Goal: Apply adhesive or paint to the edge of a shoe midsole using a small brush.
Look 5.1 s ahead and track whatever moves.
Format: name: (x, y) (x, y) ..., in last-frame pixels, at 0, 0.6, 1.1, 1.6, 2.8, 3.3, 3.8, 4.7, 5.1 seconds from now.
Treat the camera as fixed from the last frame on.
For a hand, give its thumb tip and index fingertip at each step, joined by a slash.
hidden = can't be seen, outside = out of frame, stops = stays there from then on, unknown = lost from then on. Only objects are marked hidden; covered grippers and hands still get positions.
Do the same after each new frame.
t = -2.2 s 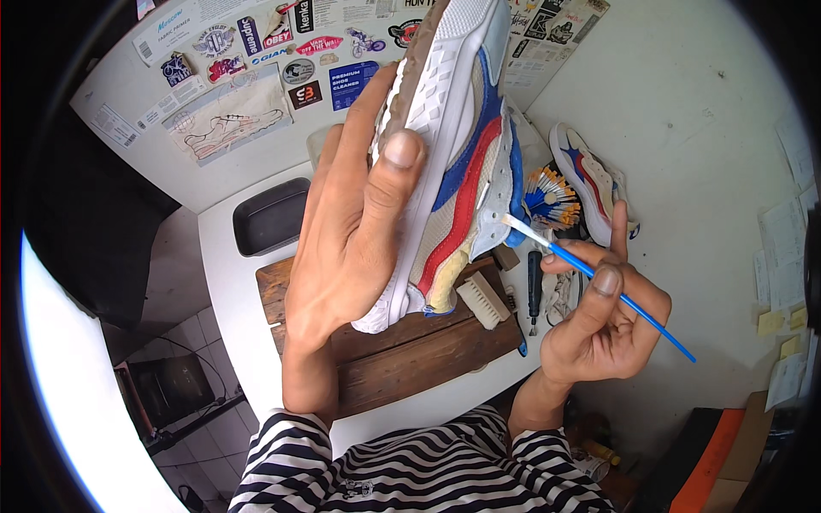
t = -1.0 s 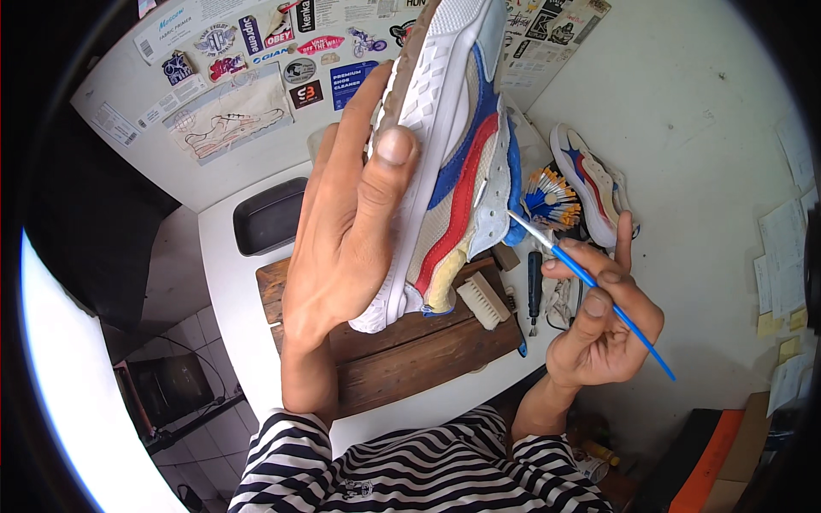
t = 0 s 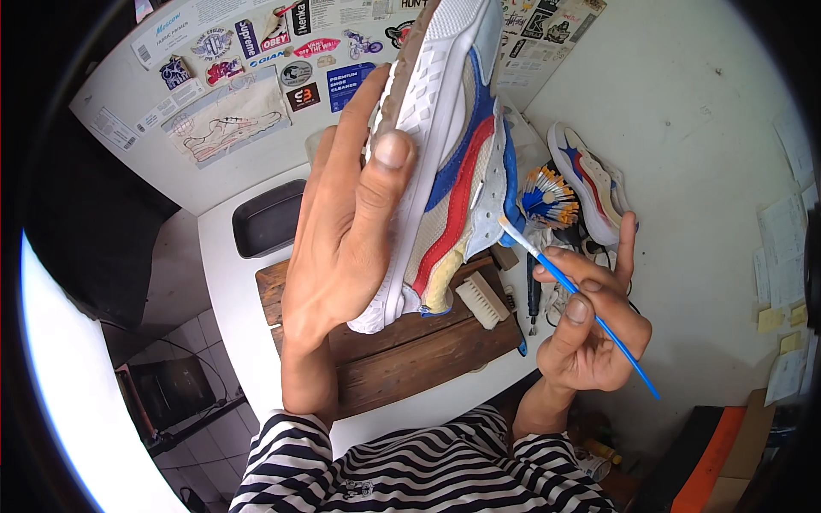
white sneaker with red and blue stripes: (444, 171) (444, 170) (444, 170) (444, 170) (436, 166) (295, 153) hidden hidden hidden
small blue paintbrush: (580, 299) (584, 300) (581, 303) (580, 295) (600, 305) (573, 233) (464, 200) (491, 216) (527, 225)
right hand: (587, 299)/(595, 279) (589, 299)/(598, 284) (588, 302)/(595, 284) (588, 303)/(600, 286) (609, 317)/(615, 302) (571, 225)/(573, 229) (451, 206)/(461, 205) (479, 220)/(483, 214) (516, 225)/(518, 218)

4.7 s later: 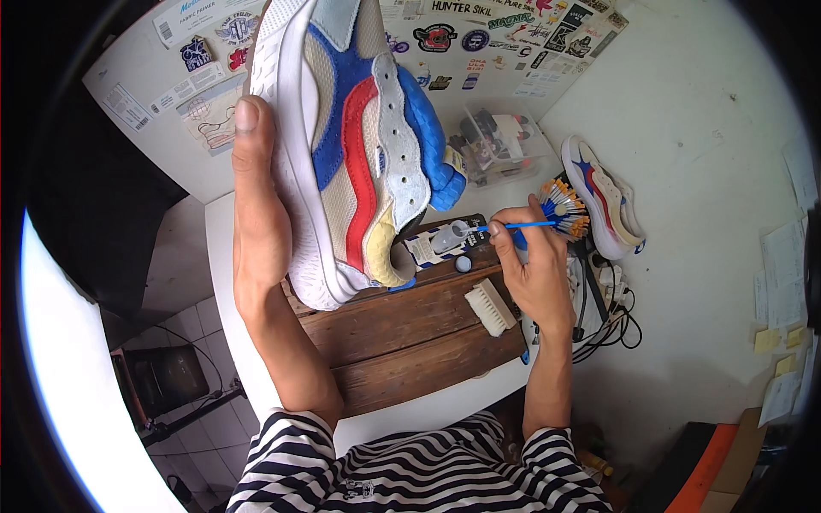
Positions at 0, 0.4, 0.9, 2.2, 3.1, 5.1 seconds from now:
small blue paintbrush: (509, 226) (545, 237) (622, 304) (583, 320) (578, 323) (556, 339)
right hand: (497, 229)/(501, 223) (534, 236)/(536, 230) (646, 319)/(644, 297) (594, 337)/(603, 315) (587, 336)/(597, 317) (550, 333)/(567, 333)

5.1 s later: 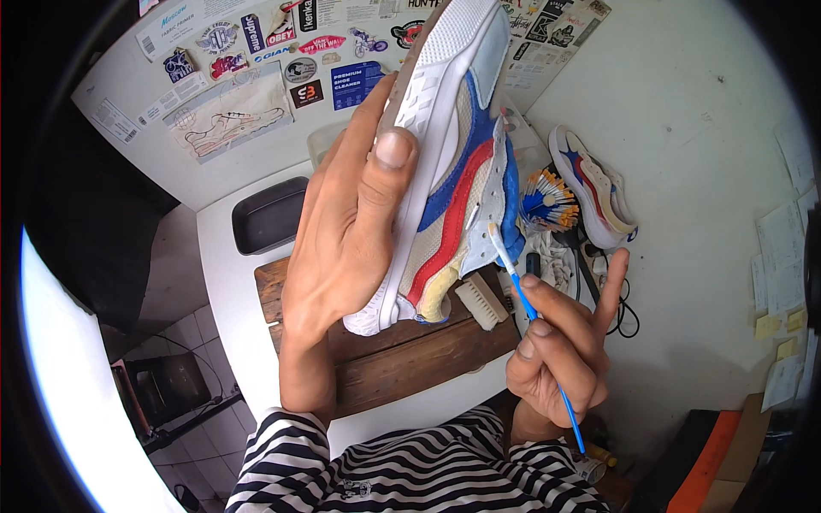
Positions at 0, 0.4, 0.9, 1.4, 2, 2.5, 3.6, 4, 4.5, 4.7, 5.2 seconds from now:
white sneaker with red and blue stripes: hidden (446, 176) (450, 177) (453, 177) (447, 178) (447, 179) (306, 151) (300, 139) (306, 137) stops
small blue paintbrush: (539, 330) (534, 332) (528, 337) (519, 345) (543, 325) (545, 323) (522, 222) (484, 204) (479, 200) (465, 202) (481, 198)
right hand: (534, 323)/(549, 323) (527, 322)/(540, 324) (519, 322)/(532, 324) (516, 342)/(528, 333) (540, 324)/(551, 321) (549, 328)/(560, 320) (519, 227)/(518, 213) (476, 212)/(476, 206) (470, 209)/(472, 205) (460, 211)/(463, 206) (476, 206)/(480, 202)

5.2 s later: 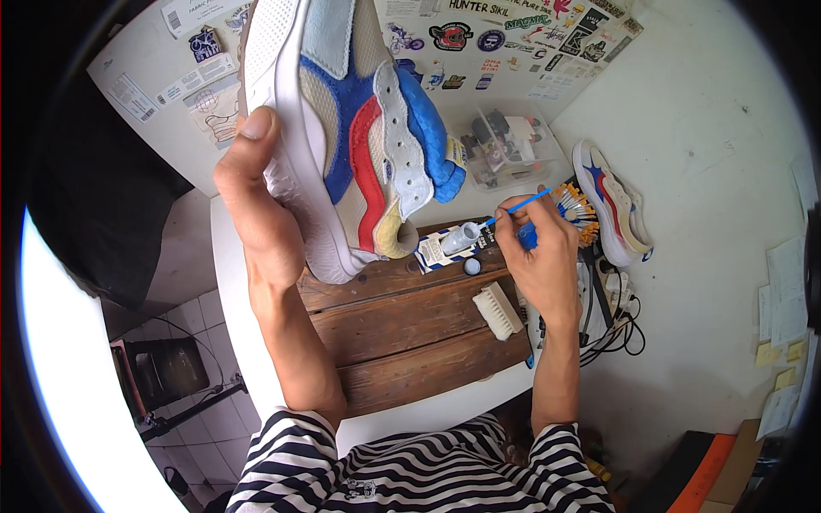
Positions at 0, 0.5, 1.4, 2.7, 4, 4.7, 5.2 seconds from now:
white sneaker with red and blue stripes: (349, 135) (349, 137) (449, 167) (494, 188) stops
small blue paintbrush: (511, 210) (523, 231) (634, 354) (562, 361) (564, 359) (571, 361) (572, 363)
left hand: (251, 115)/(295, 95) (251, 114)/(293, 95) (354, 96)/(380, 92) (411, 101)/(439, 84) (408, 99)/(436, 78) (418, 100)/(441, 78) (412, 101)/(435, 78)
right hand: (505, 218)/(509, 215) (512, 234)/(513, 226) (630, 376)/(654, 358) (565, 372)/(573, 369) (562, 370)/(571, 368) (569, 371)/(576, 370) (572, 369)/(577, 370)

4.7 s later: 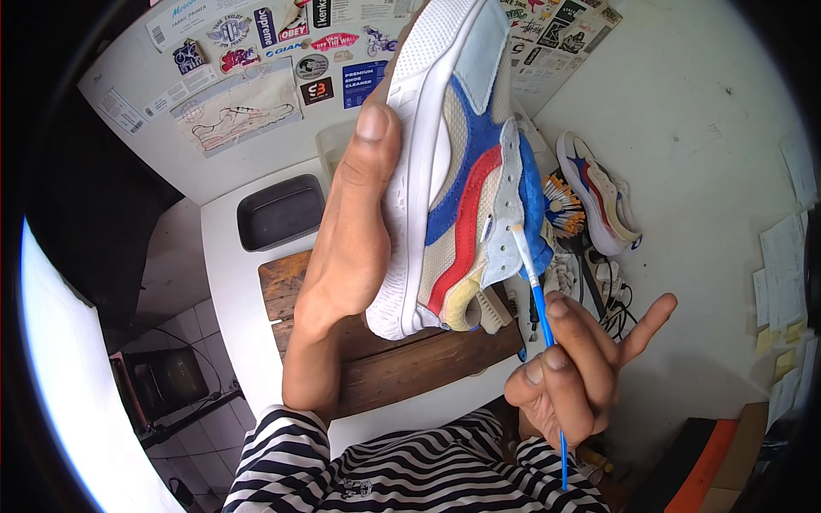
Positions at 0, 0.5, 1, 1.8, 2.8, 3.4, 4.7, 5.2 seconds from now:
white sneaker with red and blue stripes: (459, 177) (455, 176) (460, 177) (466, 181) (465, 180) (468, 180) (356, 160) (325, 159)
small blue paintbrush: (550, 348) (552, 349) (561, 350) (567, 347) (561, 368) (563, 358) (648, 274) (505, 208)
left hand: (370, 95)/(408, 74) (365, 97)/(402, 76) (368, 97)/(407, 75) (379, 106)/(413, 80) (378, 104)/(412, 81) (389, 87)/(417, 74) (248, 91)/(305, 90) (214, 102)/(275, 92)
right hand: (550, 357)/(556, 356) (553, 355)/(557, 356) (557, 352)/(566, 351) (568, 357)/(581, 357) (558, 368)/(569, 371) (563, 367)/(572, 365) (669, 292)/(660, 281) (492, 210)/(498, 207)

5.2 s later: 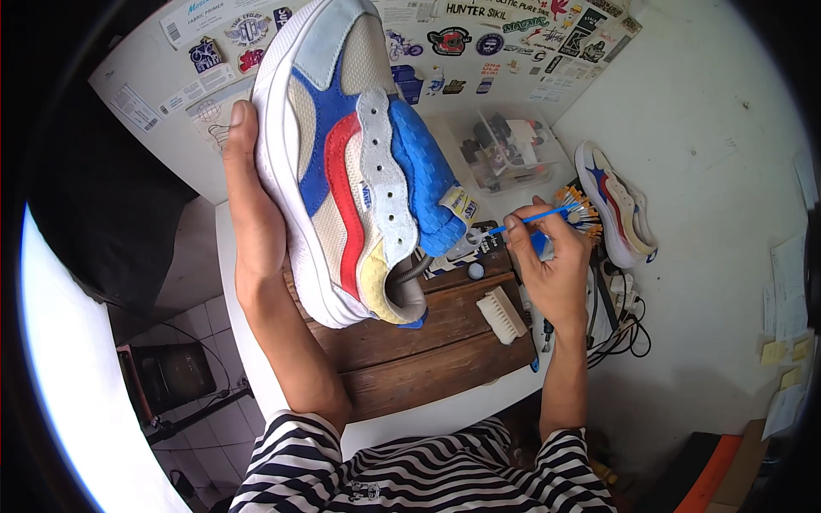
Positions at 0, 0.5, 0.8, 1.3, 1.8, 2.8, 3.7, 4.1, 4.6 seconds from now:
white sneaker with red and blue stripes: (349, 167) (353, 165) (359, 166) (362, 168) (366, 167) (496, 291) stops
small blue paintbrush: (527, 221) (504, 213) (520, 212) (532, 231) (546, 238) (643, 292) (638, 292) stops
left hand: (235, 104)/(297, 95) (229, 111)/(288, 96) (234, 108)/(295, 96) (240, 106)/(299, 94) (251, 104)/(315, 98) (519, 194)/(494, 233) (523, 201)/(496, 222) stops
right hand: (514, 222)/(520, 220) (493, 218)/(499, 222) (507, 213)/(514, 218) (515, 232)/(519, 230) (542, 238)/(541, 234) (632, 295)/(632, 284) (620, 291)/(617, 285) stops

